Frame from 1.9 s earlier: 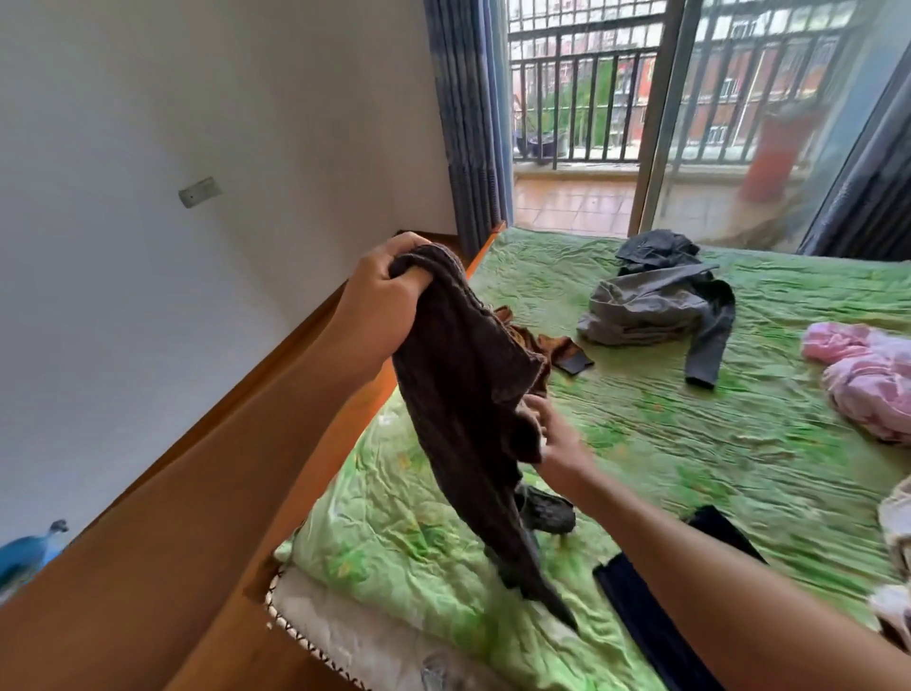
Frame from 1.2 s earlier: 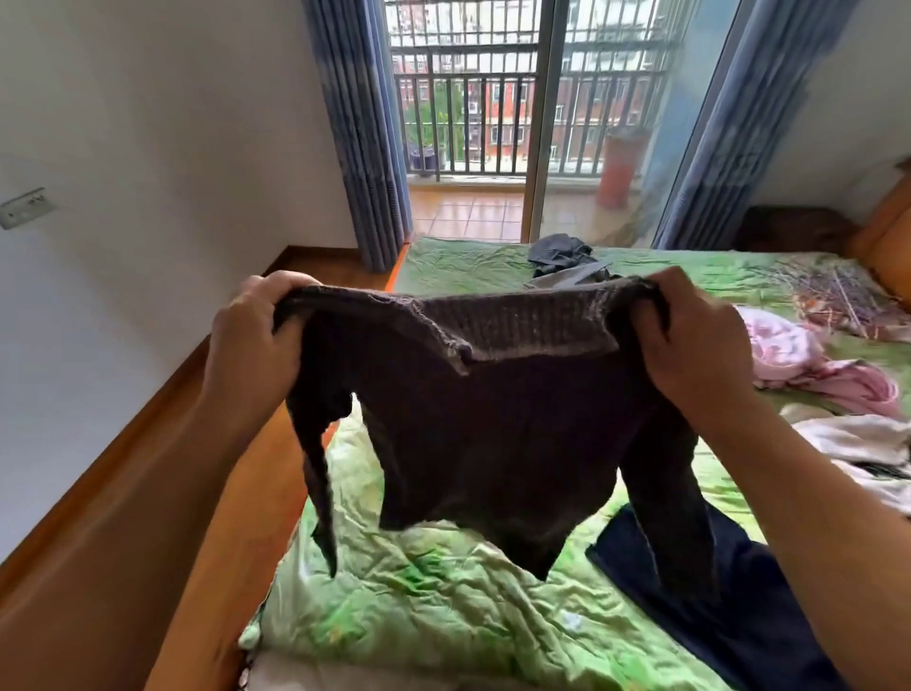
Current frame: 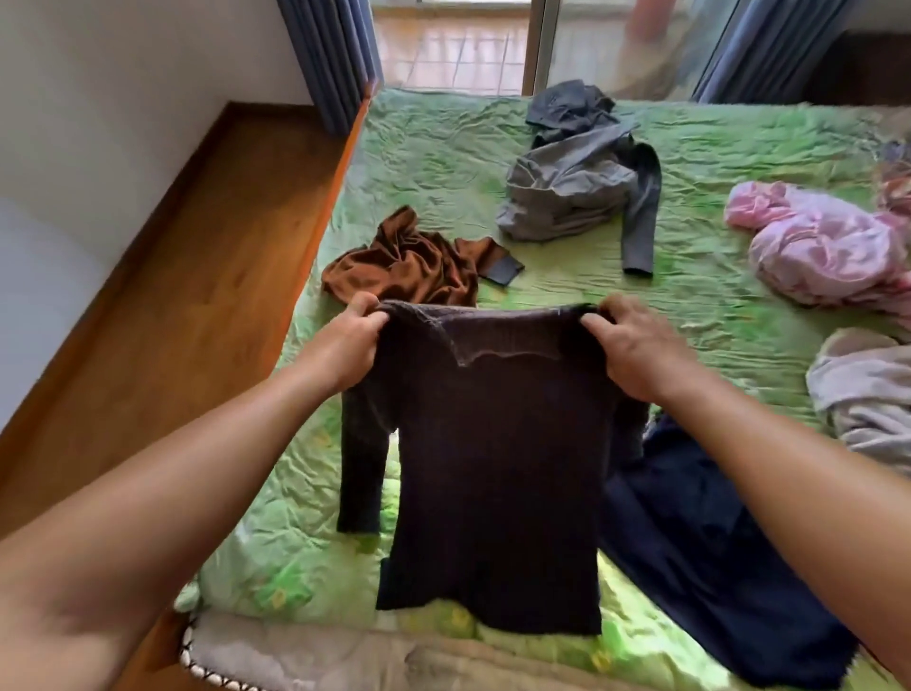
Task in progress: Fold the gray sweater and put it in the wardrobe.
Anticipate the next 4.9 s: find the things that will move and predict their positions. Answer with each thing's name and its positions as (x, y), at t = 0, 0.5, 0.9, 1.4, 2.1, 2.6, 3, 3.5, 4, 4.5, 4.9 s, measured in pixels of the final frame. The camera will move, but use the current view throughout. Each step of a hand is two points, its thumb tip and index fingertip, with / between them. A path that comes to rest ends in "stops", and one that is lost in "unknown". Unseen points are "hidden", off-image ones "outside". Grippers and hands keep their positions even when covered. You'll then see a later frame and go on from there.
gray knit sweater: (498, 463) (494, 441) (495, 435) (495, 442) (495, 454) (499, 447) (510, 447) (512, 447) (515, 455) (515, 435) (508, 435)
left hand: (373, 338)/(385, 321) (421, 526)/(400, 484) (415, 579)/(413, 560) (389, 598)/(392, 614) (377, 550)/(357, 545) (396, 513)/(397, 495) (442, 549)/(440, 535) (443, 508)/(440, 494) (455, 393)/(456, 382) (418, 385)/(404, 374) (448, 474)/(443, 457)
right hand: (612, 351)/(587, 321) (562, 519)/(591, 496) (564, 596)/(567, 593) (594, 611)/(591, 620) (581, 601)/(597, 581) (441, 499)/(441, 508) (472, 548)/(471, 539) (484, 527)/(504, 552) (496, 354)/(495, 347) (444, 336)/(451, 308) (471, 516)/(483, 513)

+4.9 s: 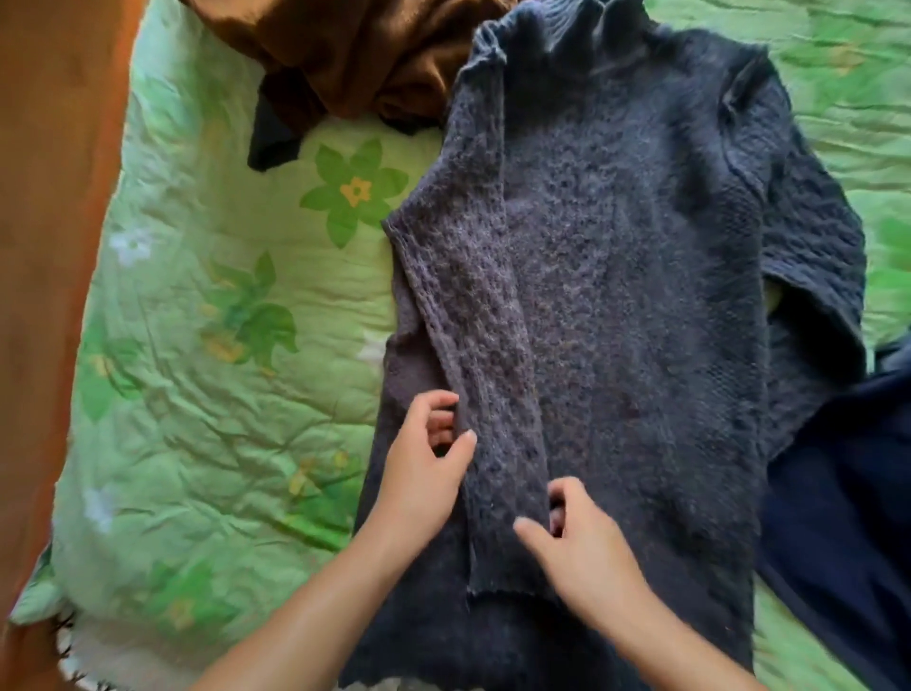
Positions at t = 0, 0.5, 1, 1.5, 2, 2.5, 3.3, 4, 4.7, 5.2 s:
gray knit sweater: (584, 342) (558, 371) (526, 355) (548, 381) (558, 379) (556, 360) (555, 363) (564, 363) (564, 370) (565, 357)
left hand: (471, 433)/(461, 401) (558, 493)/(564, 462) (701, 457)/(708, 426) (858, 404)/(864, 383) (603, 469)/(619, 470) (594, 475)/(570, 454) (450, 489)/(422, 492) (439, 207)/(436, 170) (491, 87)/(468, 84) (533, 353)/(522, 277)
right hand: (515, 521)/(539, 515) (672, 565)/(674, 558) (838, 364)/(876, 357) outside/(906, 303) (662, 278)/(652, 262) (550, 435)/(543, 419) (653, 457)/(671, 452) (744, 262)/(742, 222) (726, 71)/(749, 82) (592, 337)/(623, 268)

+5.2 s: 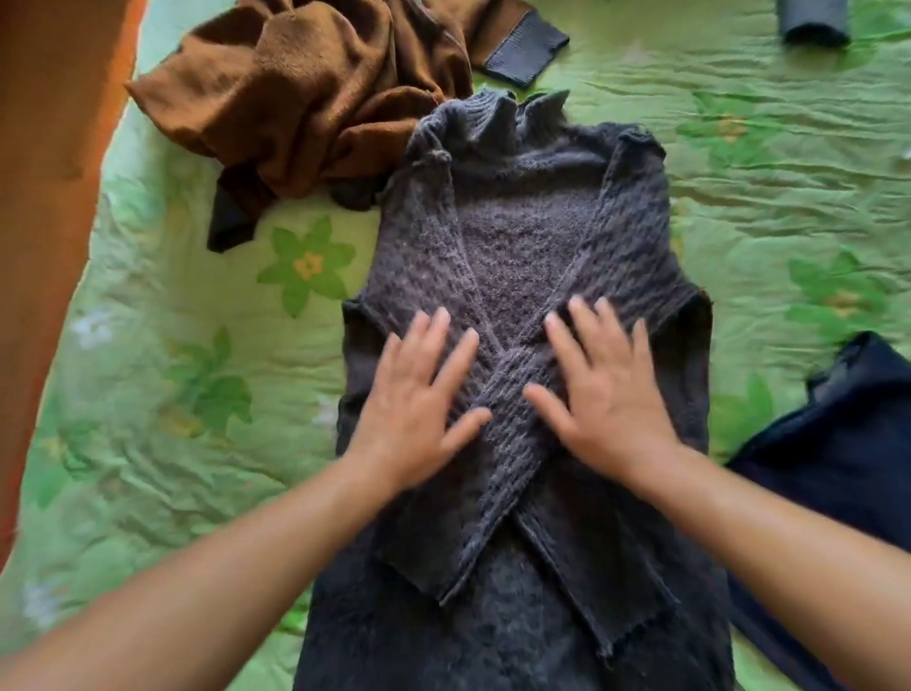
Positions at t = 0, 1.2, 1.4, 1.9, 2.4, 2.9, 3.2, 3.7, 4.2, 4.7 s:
gray knit sweater: (524, 406) (520, 446) (525, 450) (528, 308) (527, 434) (532, 465) (545, 512) (537, 522) (536, 506) (523, 492)
left hand: (479, 407)/(463, 335) outside/(336, 689) (306, 625)/(337, 628) (452, 479)/(462, 382) (427, 637)/(445, 581) (438, 437)/(450, 373) (382, 549)/(400, 514) (445, 674)/(436, 615) (479, 411)/(467, 391) (415, 401)/(432, 340)
right hand: (533, 387)/(557, 320) outside (747, 666)/(717, 633) (591, 490)/(590, 426) (642, 671)/(615, 628) (605, 447)/(625, 407) (662, 647)/(659, 647) outside (525, 296)/(522, 294) (490, 393)/(489, 375)

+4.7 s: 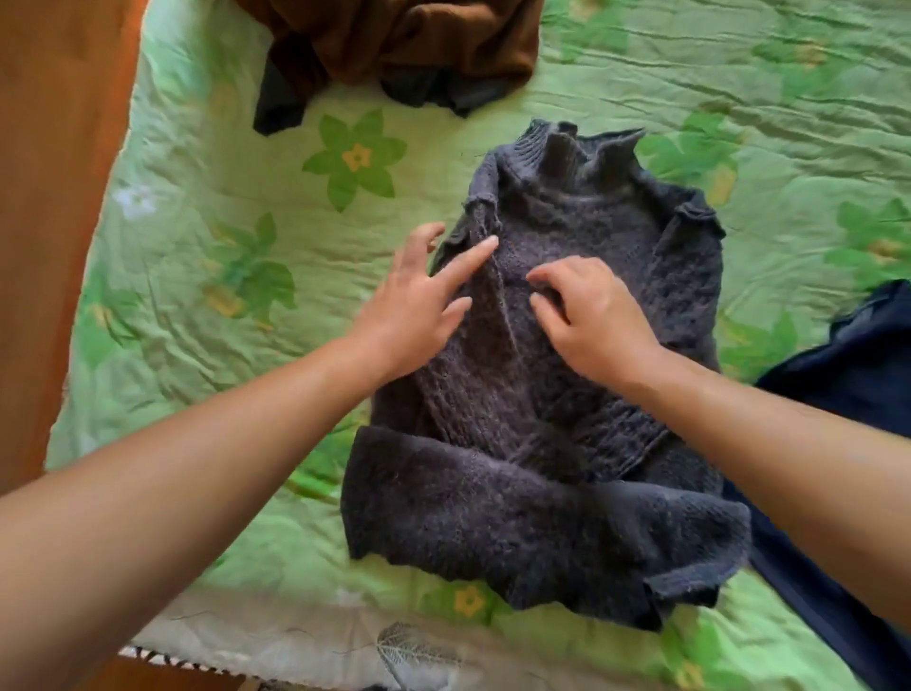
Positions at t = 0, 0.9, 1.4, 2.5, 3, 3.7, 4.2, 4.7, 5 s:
gray knit sweater: (555, 392) (555, 411) (554, 409) (567, 306) (571, 310) (563, 320) (573, 292) (568, 301) (573, 301)
left hand: (460, 300)/(486, 239) (442, 597)/(446, 571) (436, 604)/(456, 575) (513, 429)/(517, 343) (490, 412)/(477, 342) (470, 189)/(473, 175) (506, 289)/(488, 219) (485, 454)/(500, 376) (461, 425)/(473, 393)
right hand: (535, 298)/(532, 284) (584, 622)/(593, 613) (614, 661)/(596, 603) (577, 449)/(587, 366) (598, 435)/(603, 375) (700, 201)/(708, 192) (616, 327)/(645, 270) (609, 460)/(587, 400) (622, 434)/(597, 402)

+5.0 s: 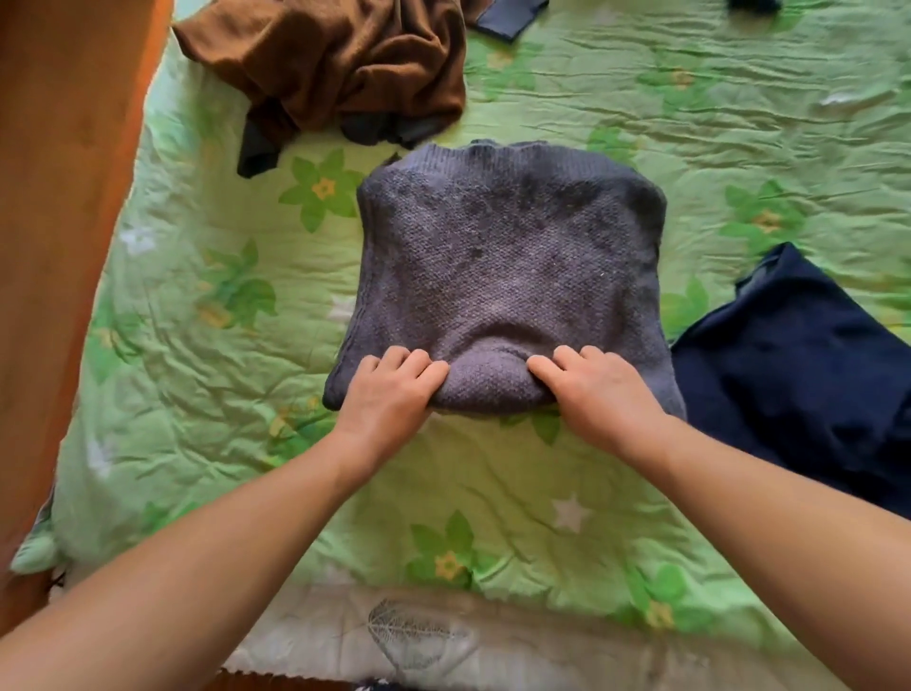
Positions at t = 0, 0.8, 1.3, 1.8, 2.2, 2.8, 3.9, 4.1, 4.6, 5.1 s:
gray knit sweater: (510, 282) (508, 364) (489, 373) (556, 364) (612, 364) (612, 359) (502, 368) (496, 365) (508, 377) (637, 407)
left hand: (427, 400)/(434, 371) (438, 440)/(425, 377) (384, 457)/(371, 434) (562, 478)/(542, 443) (718, 499)/(695, 452) (540, 484)/(536, 422) (424, 370)/(401, 313) (414, 359)/(352, 309) (404, 374)/(388, 359) (311, 321)/(297, 241)
right hand: (567, 393)/(543, 368) (492, 359)/(505, 278) (394, 294)/(353, 290) (564, 276)/(534, 260) (655, 312)/(640, 274) (584, 370)/(579, 317) (479, 357)/(488, 299) (546, 299)/(568, 250) (592, 306)/(595, 307) outside

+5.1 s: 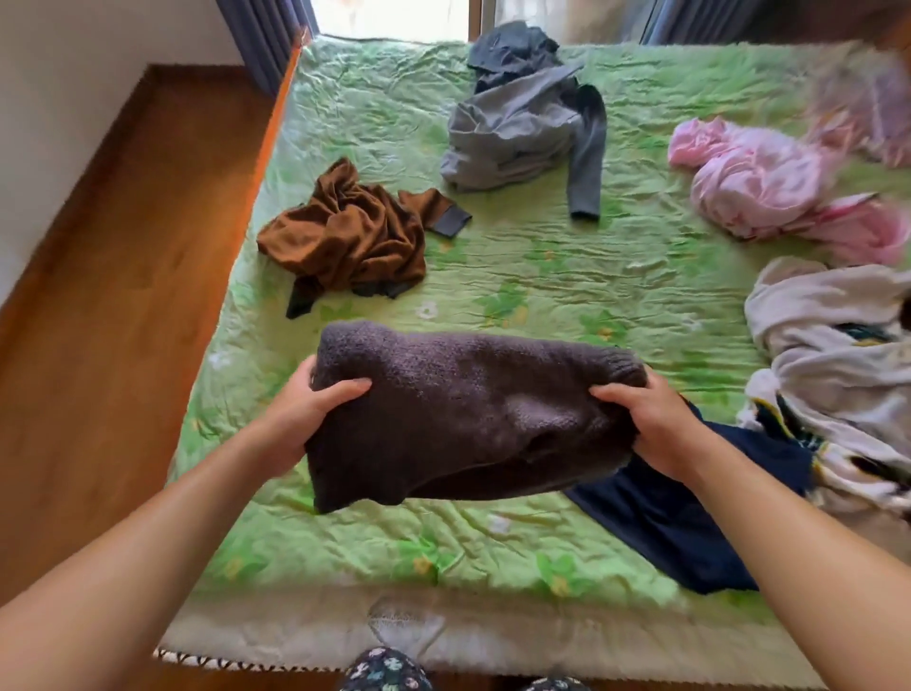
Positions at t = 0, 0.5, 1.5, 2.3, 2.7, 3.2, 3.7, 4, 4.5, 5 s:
gray knit sweater: (473, 413) (776, 473) hidden hidden hidden hidden hidden hidden hidden hidden
left hand: (370, 385)/(357, 362) (611, 278)/(608, 200) unknown
right hand: (588, 389)/(588, 368) outside unknown

